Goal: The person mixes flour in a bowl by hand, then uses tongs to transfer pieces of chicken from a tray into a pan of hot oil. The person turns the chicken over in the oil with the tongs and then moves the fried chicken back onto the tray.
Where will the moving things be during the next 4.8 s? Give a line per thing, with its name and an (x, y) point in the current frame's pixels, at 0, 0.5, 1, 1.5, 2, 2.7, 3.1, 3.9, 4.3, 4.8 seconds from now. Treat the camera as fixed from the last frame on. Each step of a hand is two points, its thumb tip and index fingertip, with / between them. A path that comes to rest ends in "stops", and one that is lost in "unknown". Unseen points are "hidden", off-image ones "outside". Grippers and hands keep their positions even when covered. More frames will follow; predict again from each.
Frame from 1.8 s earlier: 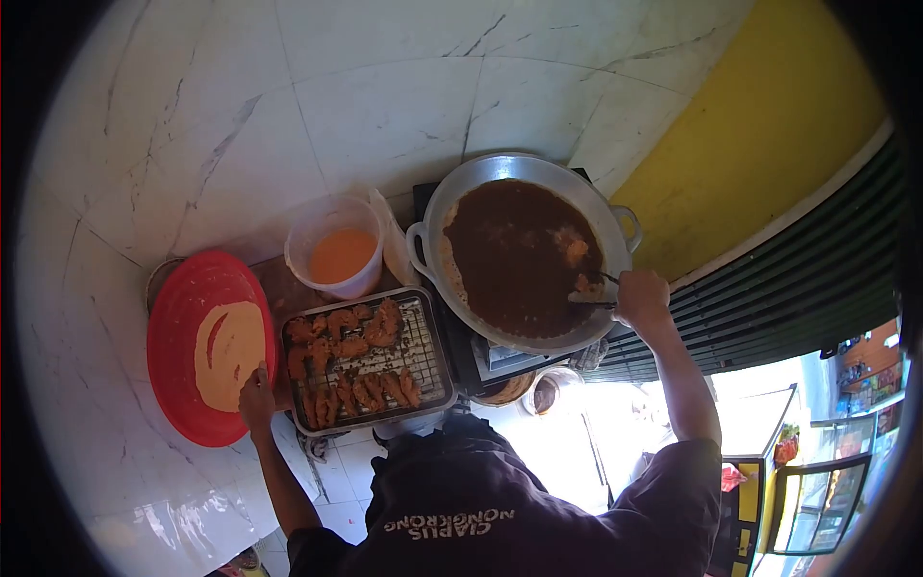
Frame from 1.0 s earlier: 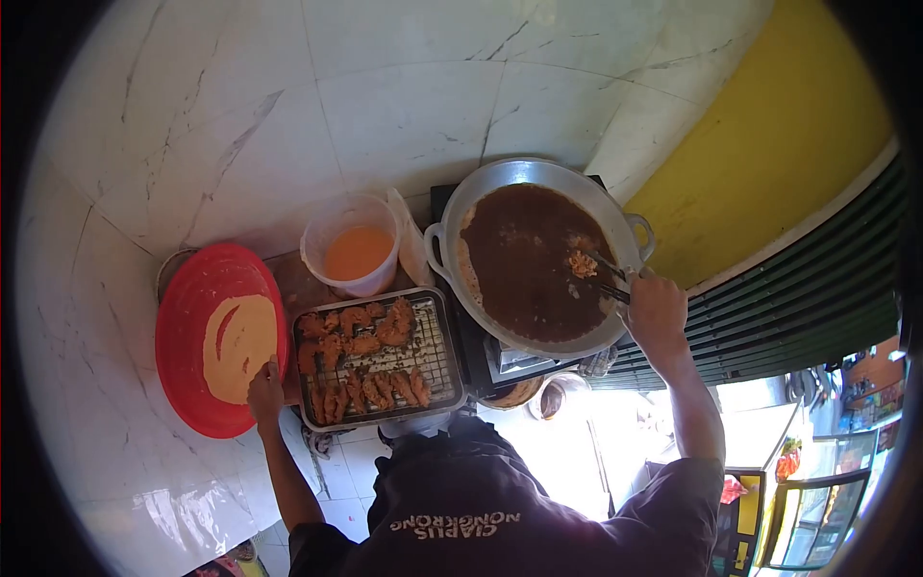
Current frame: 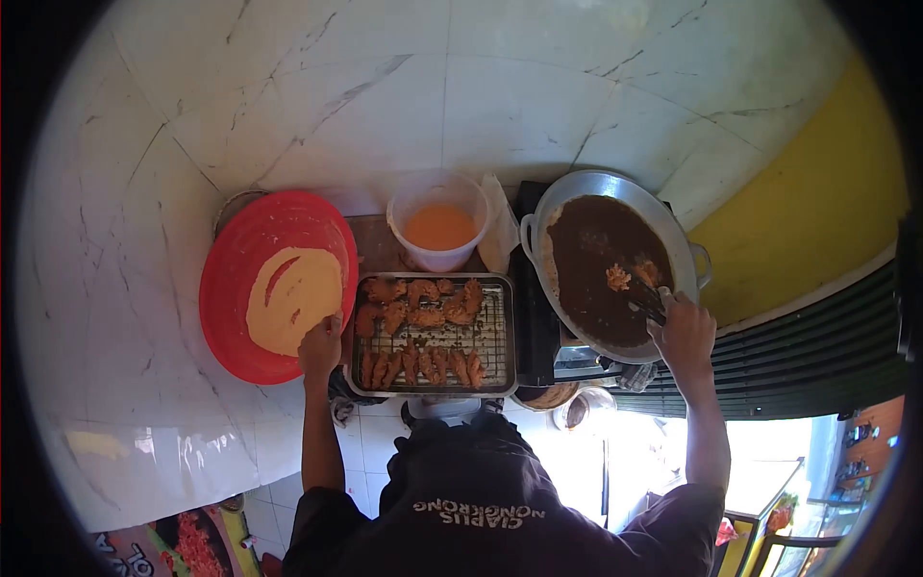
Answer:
black kitchen tongs: (646, 296) (589, 284) (477, 299) (542, 267) (670, 292) (658, 282) (658, 273) (668, 264) (671, 265) (677, 259)
small fried chicken piece: (617, 277) (562, 263) (472, 288) stops
large fried chicken piece: (648, 271) (648, 271) (648, 271) (648, 271) (648, 271) (645, 273) (629, 270) (628, 250) (631, 251) (640, 238)
right hand: (652, 329)/(665, 296) (608, 324)/(622, 283) (475, 319)/(477, 312) (563, 304)/(580, 262) (685, 315)/(697, 300) (675, 298)/(676, 287) (677, 295)/(679, 278) (693, 297)/(697, 269) (694, 299)/(701, 271) (697, 297)/(707, 271)

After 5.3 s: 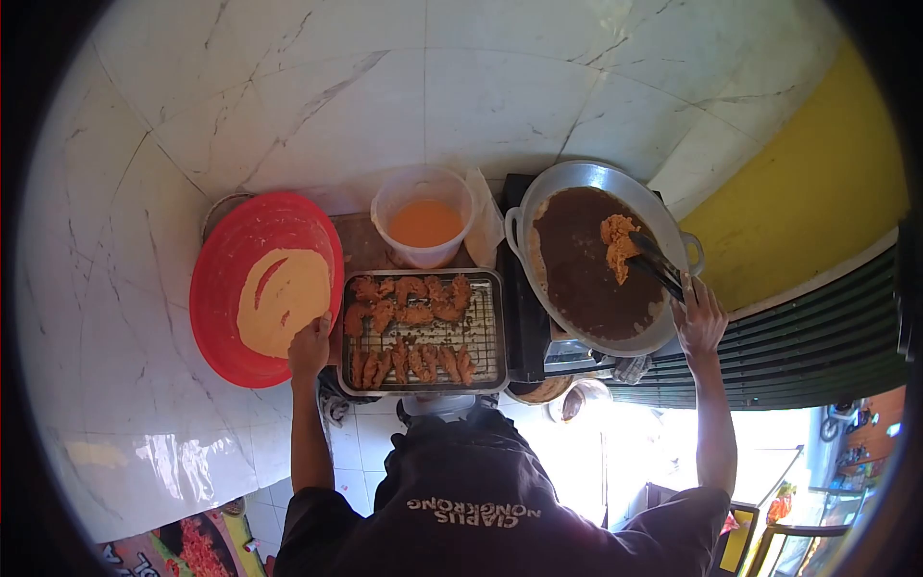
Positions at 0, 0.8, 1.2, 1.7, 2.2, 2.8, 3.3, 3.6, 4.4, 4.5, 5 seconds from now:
black kitchen tongs: (656, 264) (529, 289) (487, 340) (486, 328) (492, 331) (636, 271) (622, 267) (623, 268) (632, 276) (635, 271) (627, 274)
large fried chicken piece: (619, 245) (488, 256) (465, 304) (481, 290) stops
narrow fried chicken strip: hidden hidden hidden hidden hidden hidden hidden hidden (590, 253) (595, 241) (596, 235)
right hand: (677, 298)/(687, 271) (553, 333)/(568, 299) (493, 373)/(509, 349) (486, 355)/(507, 337) (489, 366)/(522, 340) (648, 301)/(662, 267) (634, 283)/(640, 267) (639, 281)/(642, 269) (647, 302)/(653, 284) (651, 297)/(654, 281) (642, 304)/(652, 288)

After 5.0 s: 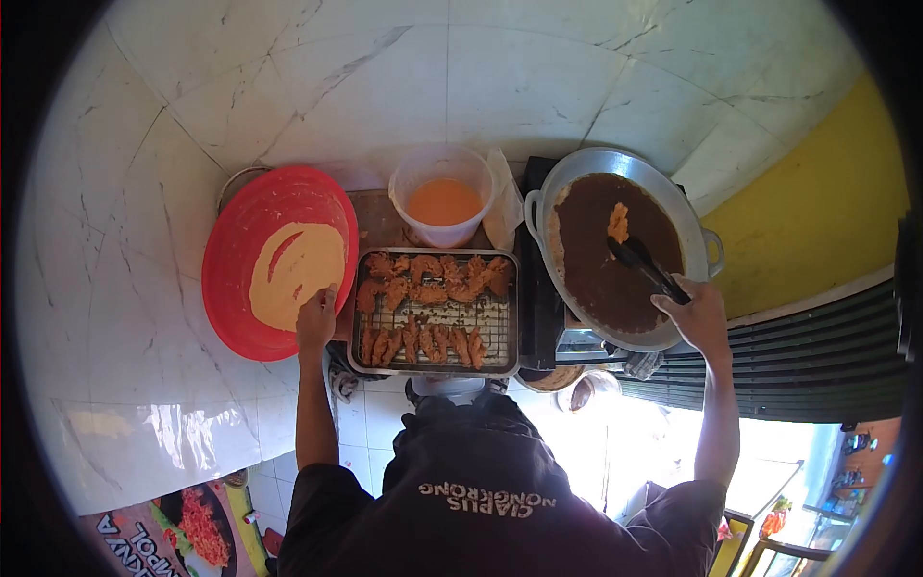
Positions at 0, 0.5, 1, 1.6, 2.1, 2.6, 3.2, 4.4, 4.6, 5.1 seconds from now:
black kitchen tongs: (646, 267) (645, 268) (631, 282) (510, 359) (509, 378) (501, 359) (408, 216) (408, 207) stops
narrow fried chicken strip: (617, 224) (623, 219) (609, 235) (495, 318) (497, 345) stops
left hand: (332, 287)/(329, 292) (333, 288)/(330, 292) (333, 288)/(330, 292) (334, 290)/(331, 290) (335, 289)/(322, 280) (335, 289)/(326, 284) (336, 290)/(328, 287) (334, 302)/(328, 296) (337, 323)/(314, 314) (386, 411)/(378, 406)
right hand: (659, 299)/(670, 283) (655, 303)/(664, 292) (643, 307)/(655, 294) (513, 389)/(538, 379) (503, 394)/(527, 388) (503, 386)/(520, 372) (413, 224)/(437, 214) (509, 378)/(509, 367) (571, 398)/(572, 394) (622, 367)/(619, 348)

